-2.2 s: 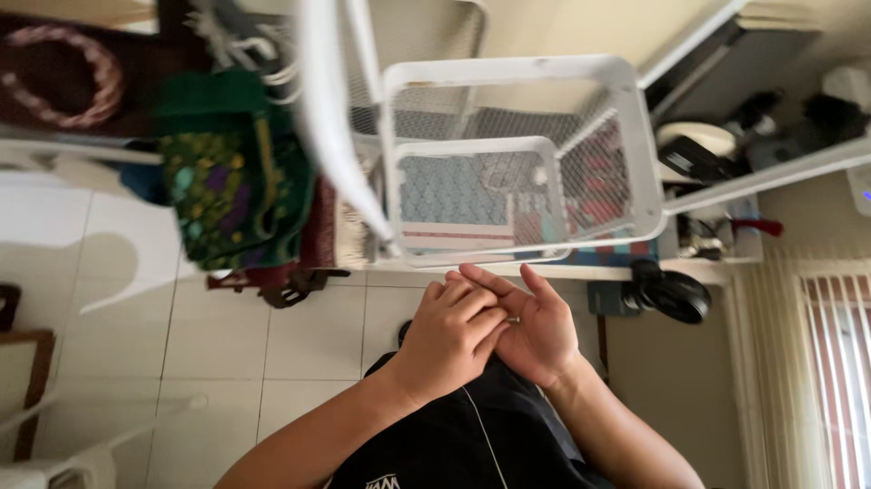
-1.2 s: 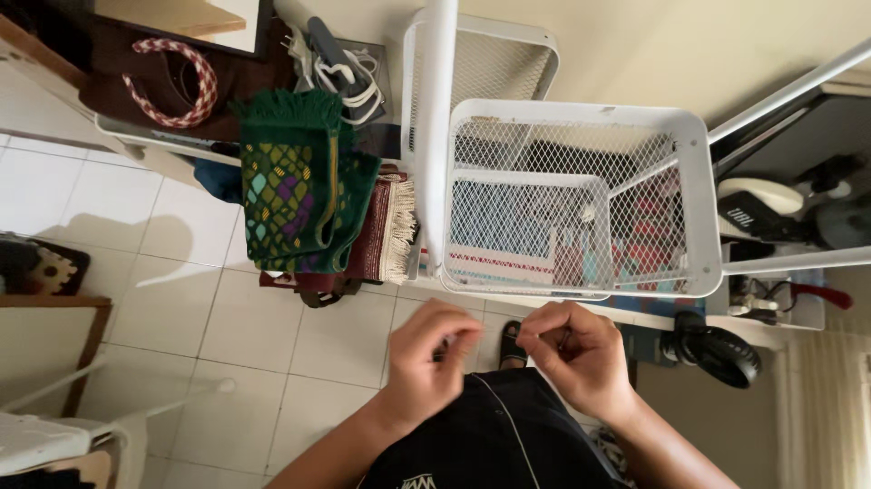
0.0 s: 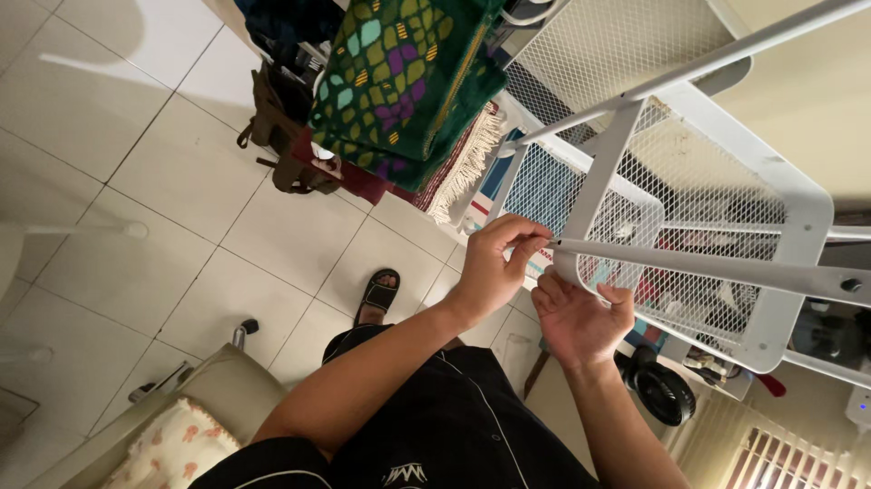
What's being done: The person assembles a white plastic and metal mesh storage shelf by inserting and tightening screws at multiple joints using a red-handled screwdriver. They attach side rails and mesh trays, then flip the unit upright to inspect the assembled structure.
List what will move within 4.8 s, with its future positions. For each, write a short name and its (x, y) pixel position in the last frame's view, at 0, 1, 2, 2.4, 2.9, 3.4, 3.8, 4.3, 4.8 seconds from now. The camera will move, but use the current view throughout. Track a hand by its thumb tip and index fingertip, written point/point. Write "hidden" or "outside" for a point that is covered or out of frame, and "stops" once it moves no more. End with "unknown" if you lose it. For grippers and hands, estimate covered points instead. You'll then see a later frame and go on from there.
white mesh tray: (694, 224) (711, 231) (678, 244) (675, 240) (675, 235) (675, 237) (668, 234) (664, 229) (667, 218)
small metal screw: (553, 243) (528, 237) hidden hidden hidden hidden hidden hidden hidden
left hand: (543, 240)/(549, 234) (532, 243)/(542, 222) (510, 217)/(513, 202) (513, 218)/(519, 212) (517, 222)/(516, 208) (520, 225)/(517, 218) (538, 228)/(531, 215) (542, 238)/(537, 227) (522, 237)/(522, 222)
right hand: (606, 285)/(575, 276) (587, 268)/(563, 258) (586, 254)/(578, 258) (595, 256)/(584, 253) (593, 257)/(589, 258) (598, 260)/(591, 259) (598, 261)/(594, 263) stops

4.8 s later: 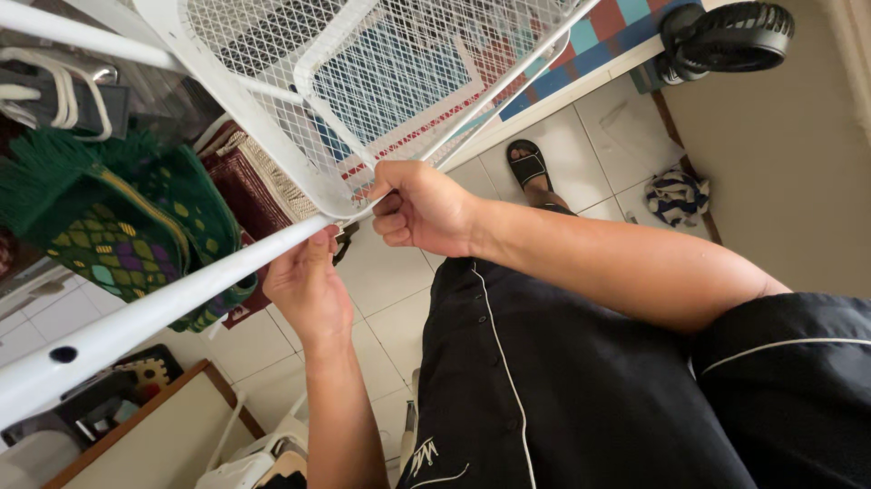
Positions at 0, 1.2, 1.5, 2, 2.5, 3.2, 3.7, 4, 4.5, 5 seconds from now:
white mesh tray: (374, 61) (373, 70) (411, 71) (323, 91) (345, 56) outside stops
left hand: (318, 233)/(309, 220) (334, 216)/(320, 207) (331, 212)/(323, 209) (322, 225)/(312, 230) (311, 219)/(299, 217) (344, 226)/(298, 203) (335, 223)/(296, 199) (327, 222)/(290, 201) (323, 222)/(287, 202) (354, 239)/(356, 227)
right hand: (371, 190)/(377, 192) (374, 188)/(377, 193) (382, 202)/(362, 205) (370, 226)/(352, 228) (368, 219)/(342, 219) (389, 171)/(375, 195) (341, 181)/(337, 183) (332, 182)/(342, 179) (333, 186)/(341, 181) (371, 183)/(334, 164)

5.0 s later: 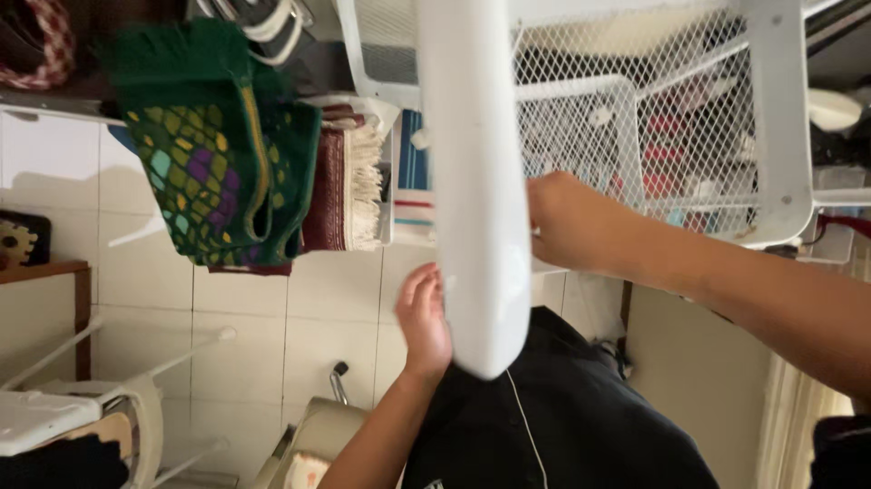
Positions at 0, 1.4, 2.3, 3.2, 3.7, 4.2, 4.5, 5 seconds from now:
left hand: (437, 268)/(440, 258) (447, 322)/(447, 320) (450, 226)/(445, 212) (450, 230)/(447, 223) (452, 233)/(448, 226) (453, 236)/(449, 229) stops
right hand: (514, 242)/(495, 213) (487, 256)/(483, 233) (489, 206)/(490, 206) (470, 223)/(480, 203) (472, 229)/(480, 202) (474, 243)/(469, 216) (483, 245)/(472, 219) (482, 241)/(470, 224)

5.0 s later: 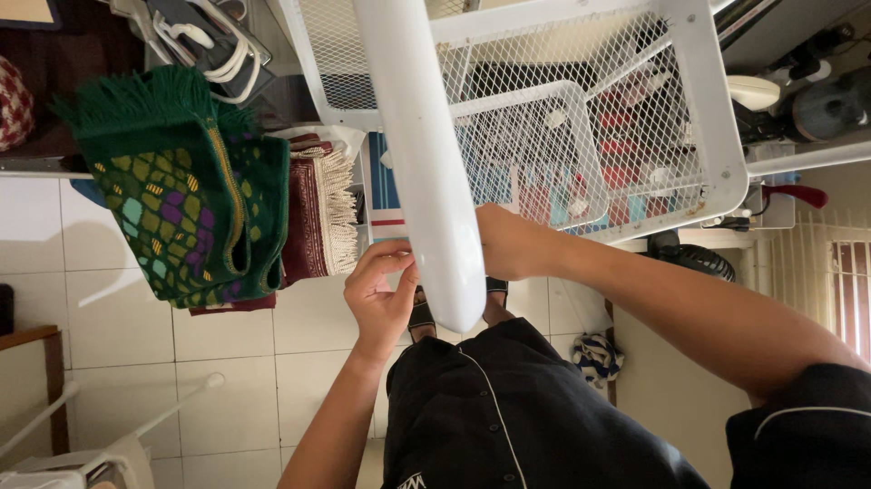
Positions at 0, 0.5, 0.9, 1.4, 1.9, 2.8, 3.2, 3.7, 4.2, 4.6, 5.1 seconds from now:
small metal screw: hidden hidden hidden hidden (537, 327) (480, 358) (451, 354) (471, 297) (435, 214) (411, 158) (386, 99)
left hand: (420, 262)/(415, 259) (420, 265)/(414, 258) (406, 281)/(402, 259) (539, 330)/(537, 311) (540, 326)/(536, 320) (465, 372)/(455, 367) (449, 329)/(443, 358) (461, 304)/(456, 299) (404, 294)/(407, 292) (345, 158)/(336, 149) (387, 108)/(378, 92)
right hand: (451, 261)/(438, 246) (453, 256)/(438, 236) (529, 323)/(514, 320) (536, 307)/(519, 297) (541, 329)/(522, 317) (498, 345)/(491, 335) (472, 362)/(461, 361) (483, 308)/(492, 294) (515, 269)/(513, 248) (451, 122)/(444, 101) (436, 105)/(431, 93)

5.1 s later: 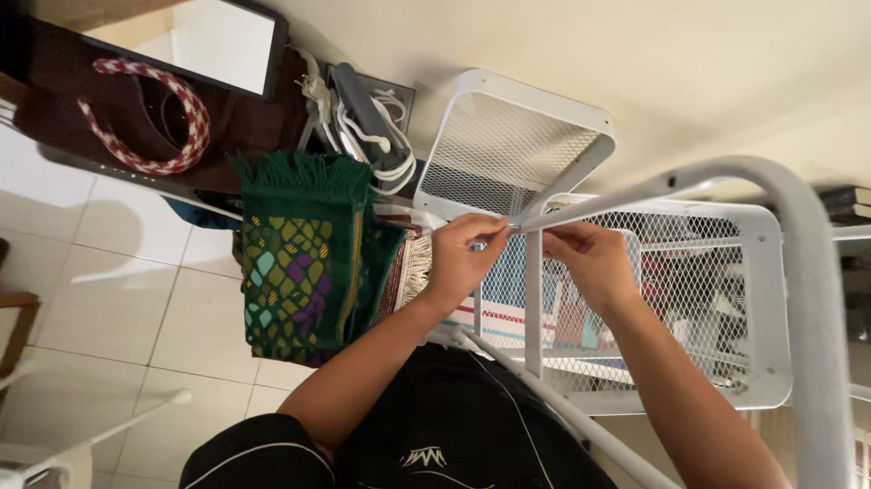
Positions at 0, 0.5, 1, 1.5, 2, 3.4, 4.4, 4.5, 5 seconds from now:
small metal screw: (510, 227) (513, 232) (511, 234) (507, 244) (503, 253) hidden hidden hidden hidden
left hand: (508, 233)/(505, 220) (512, 239)/(508, 230) (508, 236)/(509, 227) (501, 251)/(504, 238) (509, 256)/(503, 247) (506, 252)/(507, 240) (508, 240)/(522, 238) stops
right hand: (544, 240)/(539, 227) (543, 253)/(538, 237) (532, 271)/(536, 263) (531, 285)/(538, 278) (535, 292)/(539, 282) (527, 290)/(528, 284) (519, 251)/(518, 248) (517, 252)/(518, 248) (519, 253)/(522, 240)

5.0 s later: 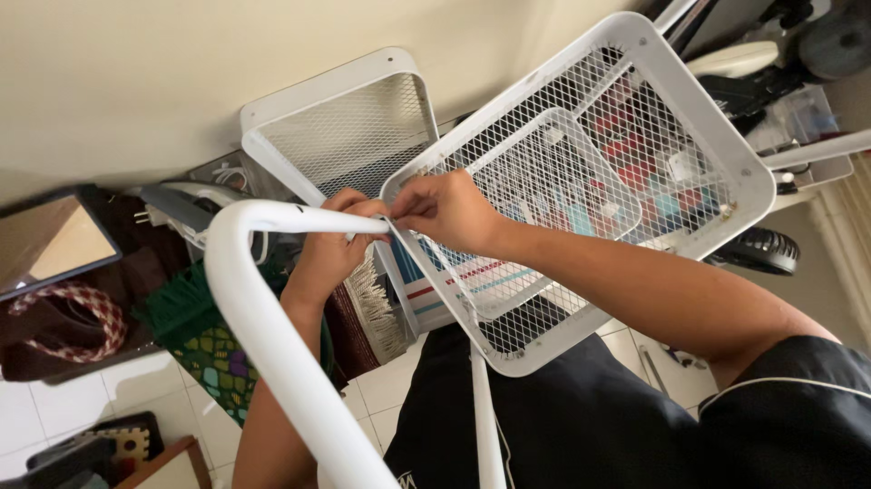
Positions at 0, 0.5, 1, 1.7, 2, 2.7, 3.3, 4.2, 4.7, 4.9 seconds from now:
left hand: (383, 223)/(388, 213) (382, 219)/(385, 209) (378, 217)/(382, 209) (376, 217)/(379, 207) (375, 217)/(380, 207) (368, 212)/(373, 203) stops
right hand: (402, 225)/(396, 212) (402, 227)/(396, 217) (398, 224)/(393, 215) (397, 226)/(391, 216) (392, 225)/(388, 215) (380, 216)/(382, 207) (383, 213)/(384, 216) (391, 218)/(384, 204) (401, 220)/(386, 214) (393, 223)/(390, 213)

